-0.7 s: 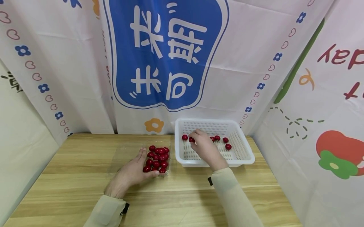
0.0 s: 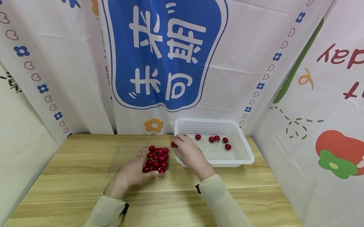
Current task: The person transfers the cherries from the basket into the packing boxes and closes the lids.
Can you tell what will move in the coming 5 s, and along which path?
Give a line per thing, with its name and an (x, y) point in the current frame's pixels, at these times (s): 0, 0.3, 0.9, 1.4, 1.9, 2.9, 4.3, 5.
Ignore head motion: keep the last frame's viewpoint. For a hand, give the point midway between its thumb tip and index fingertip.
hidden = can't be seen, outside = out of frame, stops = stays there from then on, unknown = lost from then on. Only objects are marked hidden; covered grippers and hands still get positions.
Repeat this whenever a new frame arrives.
red cherry: (228, 147) (228, 147) (228, 147) (228, 147) (228, 147) (228, 147) hidden (220, 145)
right hand: (167, 145) (161, 149) (153, 161) (154, 164) (165, 148) (196, 141) (216, 148) (214, 147)

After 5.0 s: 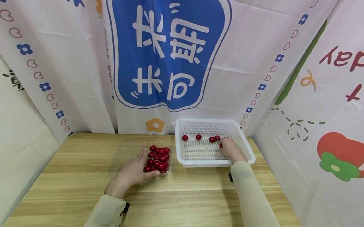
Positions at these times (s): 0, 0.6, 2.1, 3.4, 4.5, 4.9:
red cherry: (221, 146) (210, 141) (168, 149) hidden hidden hidden
right hand: (214, 148) (202, 142) (160, 149) (151, 157) (185, 141) (194, 140)

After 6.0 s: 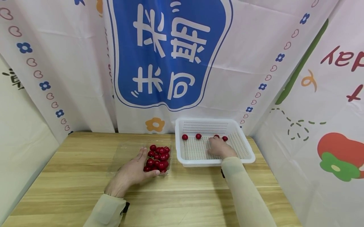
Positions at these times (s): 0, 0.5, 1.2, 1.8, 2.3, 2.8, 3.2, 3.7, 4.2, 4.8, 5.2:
red cherry: (212, 141) (211, 143) (213, 147) (214, 152) (204, 147) (193, 144) (185, 143) (170, 148) hidden hidden hidden
right hand: (203, 145) (205, 146) (208, 151) (209, 155) (197, 149) (185, 145) (177, 143) (163, 148) (153, 155) (149, 162) (150, 160)

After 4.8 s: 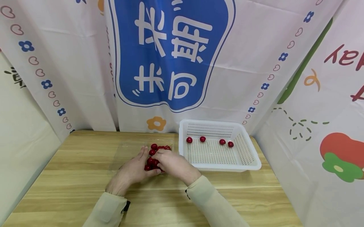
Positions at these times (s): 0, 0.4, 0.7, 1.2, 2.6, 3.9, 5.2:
red cherry: (189, 140) (189, 140) (189, 140) hidden (191, 148) (188, 140) (162, 147)
right hand: (150, 161) (151, 160) (158, 150) (173, 140) (184, 147) (182, 142) (157, 147)

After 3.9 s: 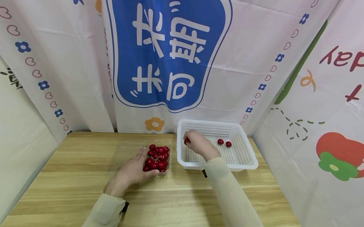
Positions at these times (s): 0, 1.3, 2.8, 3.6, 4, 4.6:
red cherry: (187, 141) (160, 148) hidden hidden hidden hidden
right hand: (180, 143) (155, 148) (172, 141) (190, 136) (194, 136) (195, 141)

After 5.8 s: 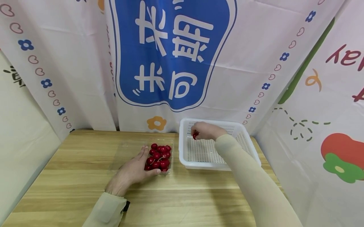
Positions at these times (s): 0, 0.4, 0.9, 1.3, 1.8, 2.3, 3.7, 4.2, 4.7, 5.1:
red cherry: (195, 134) (191, 130) (179, 129) (173, 135) (169, 146) stops
red cherry: (223, 141) (223, 141) (223, 141) (223, 141) (223, 141) (223, 141) (223, 141) (222, 142) (221, 145) (216, 145)
right hand: (189, 138) (184, 133) (174, 131) (166, 137) (162, 148) (168, 137) (215, 137) (217, 143) (216, 147) (210, 147)

